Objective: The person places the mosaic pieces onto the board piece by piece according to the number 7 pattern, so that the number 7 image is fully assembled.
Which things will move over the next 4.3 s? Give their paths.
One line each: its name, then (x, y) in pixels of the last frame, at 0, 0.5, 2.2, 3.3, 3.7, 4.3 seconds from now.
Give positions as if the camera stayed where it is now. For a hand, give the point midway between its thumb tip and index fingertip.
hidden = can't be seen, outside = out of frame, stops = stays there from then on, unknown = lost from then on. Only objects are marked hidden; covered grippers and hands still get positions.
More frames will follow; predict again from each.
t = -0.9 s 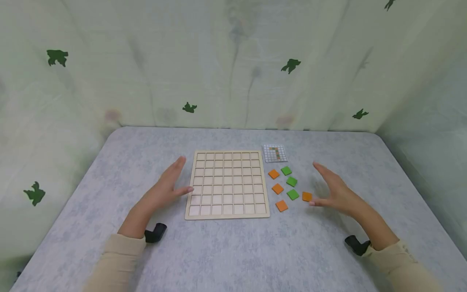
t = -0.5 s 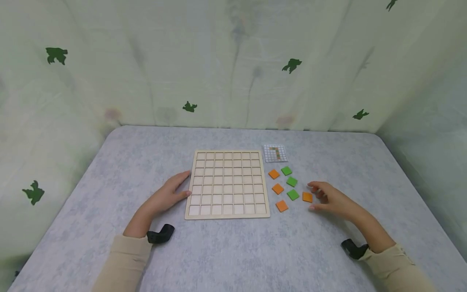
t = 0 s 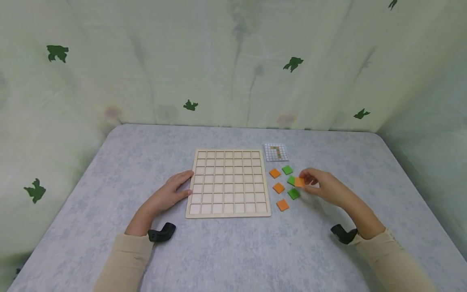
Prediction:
orange square tile: (299, 182) (240, 154) (220, 162) stops
green square tile: (287, 170) (287, 170) (287, 170) (279, 159) (248, 149) (231, 162)
right hand: (293, 184) (235, 155) (264, 151) (271, 160) (241, 149) (223, 161)

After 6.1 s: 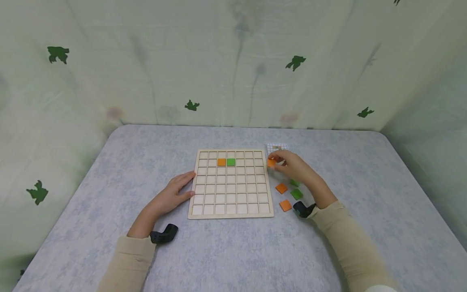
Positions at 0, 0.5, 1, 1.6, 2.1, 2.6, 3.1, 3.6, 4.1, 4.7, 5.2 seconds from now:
orange square tile: (271, 164) (243, 156) (240, 162) stops
green square tile: (294, 183) (294, 183) (294, 183) (294, 183) (294, 183) (294, 176) (259, 160) (242, 167) stops
right hand: (262, 163) (236, 156) (232, 162) (260, 155) (285, 176) (283, 175) (249, 160) (234, 168) (233, 169) (251, 165) (272, 186)

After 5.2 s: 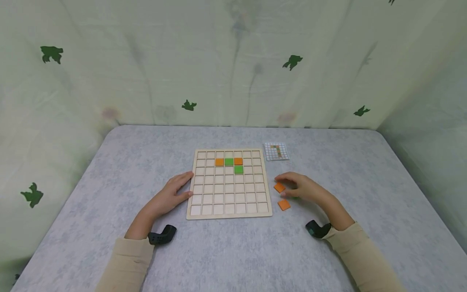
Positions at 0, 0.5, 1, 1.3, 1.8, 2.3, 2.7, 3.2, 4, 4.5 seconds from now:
orange square tile: (279, 187) (280, 188) (255, 169) (243, 173) (239, 178) stops
green square tile: (295, 193) (295, 193) (295, 193) (295, 193) (295, 193) (295, 193) (295, 193) (292, 190) (243, 186) (240, 187)
right hand: (271, 185) (273, 188) (249, 170) (236, 174) (232, 178) (262, 172) (284, 189) (283, 191) (236, 185) (233, 187)

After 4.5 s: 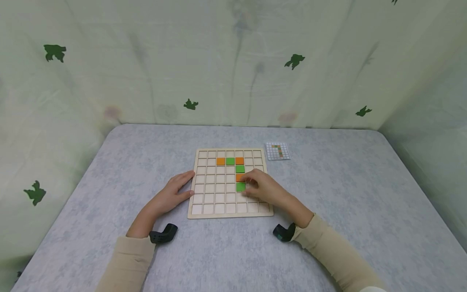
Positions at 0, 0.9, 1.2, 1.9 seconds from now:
orange square tile: (285, 204) (285, 204) (284, 204) (244, 196)
right hand: (234, 187) (275, 204) (274, 205) (238, 195)

